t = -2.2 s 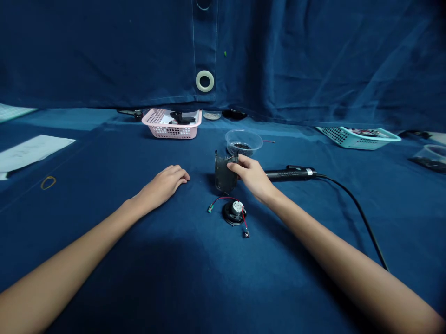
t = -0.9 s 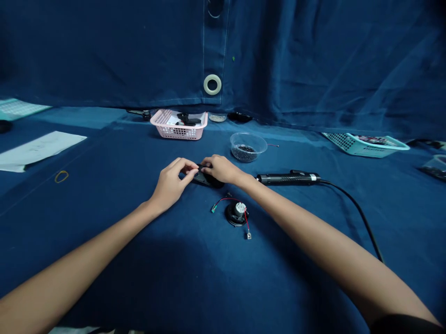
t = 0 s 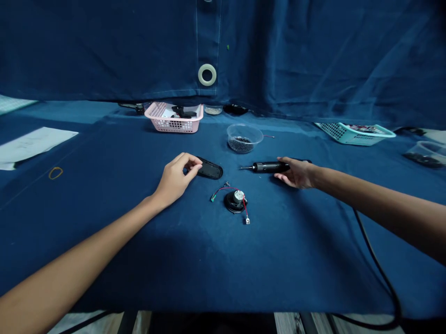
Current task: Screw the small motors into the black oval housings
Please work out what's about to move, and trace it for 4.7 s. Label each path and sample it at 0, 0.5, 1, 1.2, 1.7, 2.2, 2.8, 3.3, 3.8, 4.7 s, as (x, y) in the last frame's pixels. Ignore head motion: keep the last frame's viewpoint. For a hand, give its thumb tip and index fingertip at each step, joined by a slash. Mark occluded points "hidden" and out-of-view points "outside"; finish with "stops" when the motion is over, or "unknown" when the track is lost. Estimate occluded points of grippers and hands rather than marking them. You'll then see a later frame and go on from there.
black corded electric screwdriver: (305, 158) (353, 143) (295, 166) (296, 165) (295, 167) (293, 167) (292, 169) (296, 169) (303, 169) (298, 171)
left hand: (199, 166)/(200, 166) (213, 163)/(213, 162) (224, 185)/(224, 183) (221, 184)/(222, 183) (220, 183)/(220, 182) (220, 185)/(218, 184) (218, 184)/(216, 182) (201, 167)/(203, 169) (209, 177)/(212, 169) (219, 182)/(219, 187)

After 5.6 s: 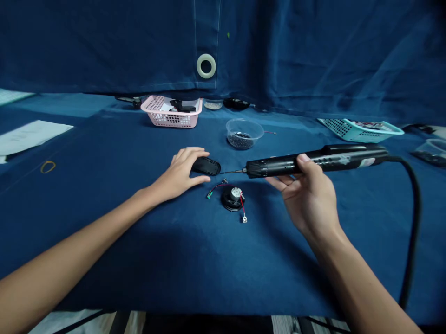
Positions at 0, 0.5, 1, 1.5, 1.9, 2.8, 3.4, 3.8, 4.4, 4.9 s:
black oval housing: (203, 166) (204, 164) (198, 162) (197, 164) (236, 169) (269, 188) (273, 187) (278, 183) (286, 182) (280, 183)
black corded electric screwdriver: (317, 161) (372, 154) (303, 165) (285, 168) stops
small wired motor on round black base: (233, 198) (233, 198) (233, 198) (233, 198) (233, 198) (233, 198) (236, 202) (233, 209) (229, 205) (231, 208)
left hand: (210, 179)/(210, 157) (203, 170)/(202, 151) (199, 166)/(193, 152) (198, 167)/(194, 154) (228, 176)/(224, 153) (249, 207)/(242, 191) (234, 204)/(245, 192) (240, 205)/(239, 205) (240, 191)/(239, 193) (236, 211)/(230, 200)
right hand: (300, 155)/(293, 163) (354, 143)/(345, 151) (306, 154)/(294, 162) (283, 163)/(280, 175) (278, 162)/(284, 176) (262, 195)/(261, 178) (267, 193)/(265, 176) (277, 189)/(274, 172) (286, 188)/(282, 171) (281, 191)/(277, 172)

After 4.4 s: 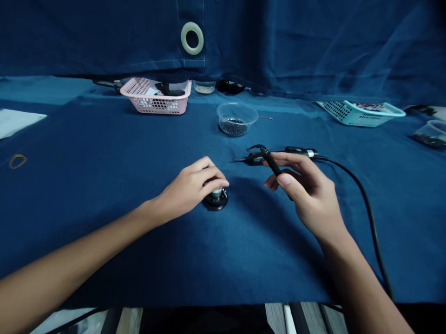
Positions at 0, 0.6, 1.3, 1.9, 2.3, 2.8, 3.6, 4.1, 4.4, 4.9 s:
black oval housing: (276, 169) (271, 170) (252, 190) (243, 193) (239, 193) stops
left hand: (227, 181)/(228, 183) (224, 201)/(218, 190) (216, 204)/(222, 179) (216, 207)/(222, 179) (217, 209)/(223, 177) (213, 204)/(224, 176) (212, 201)/(222, 177) (212, 201)/(223, 176) (213, 203)/(222, 178) (212, 199)/(224, 172)
right hand: (276, 175)/(273, 156) (271, 179)/(268, 158) (245, 204)/(242, 175) (236, 209)/(234, 175) (234, 208)/(230, 177) (233, 208)/(230, 177) (232, 208)/(229, 177) (232, 209)/(226, 177) (234, 207)/(228, 177) (234, 205)/(227, 176)

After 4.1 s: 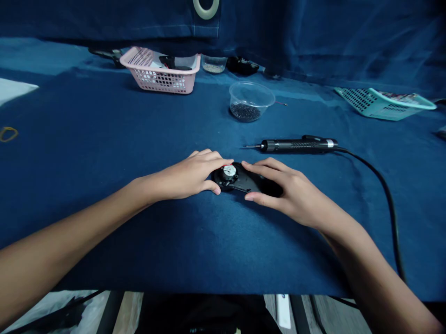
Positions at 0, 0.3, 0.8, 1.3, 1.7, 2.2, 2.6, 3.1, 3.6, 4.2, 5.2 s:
left hand: (224, 189)/(235, 163) (224, 191)/(235, 165) (223, 187)/(237, 158) (219, 183)/(243, 159) (227, 188)/(242, 156) (229, 179)/(235, 168) stops

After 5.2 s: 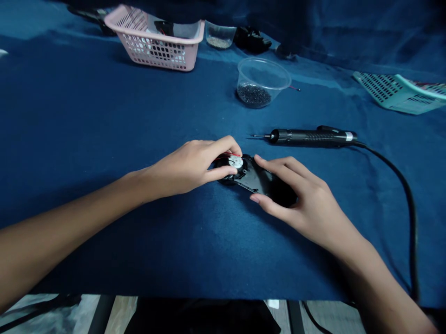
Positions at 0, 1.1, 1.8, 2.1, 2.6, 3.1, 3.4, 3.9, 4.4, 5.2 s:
left hand: (235, 171)/(239, 160) (237, 170)/(240, 160) (236, 170)/(240, 160) (237, 172)/(241, 161) (237, 172)/(241, 161) (237, 171)/(242, 161) (238, 171)/(241, 162) (238, 172)/(241, 161) (238, 171)/(241, 161) (239, 187)/(246, 156)

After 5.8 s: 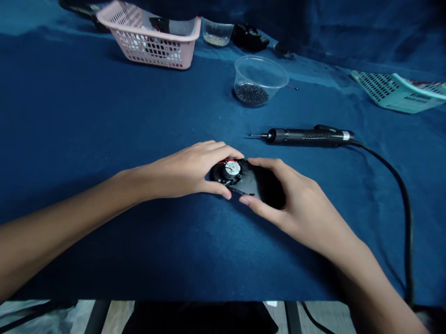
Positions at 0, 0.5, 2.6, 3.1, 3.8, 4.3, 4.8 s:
left hand: (234, 194)/(244, 161) (226, 189)/(245, 156) unknown

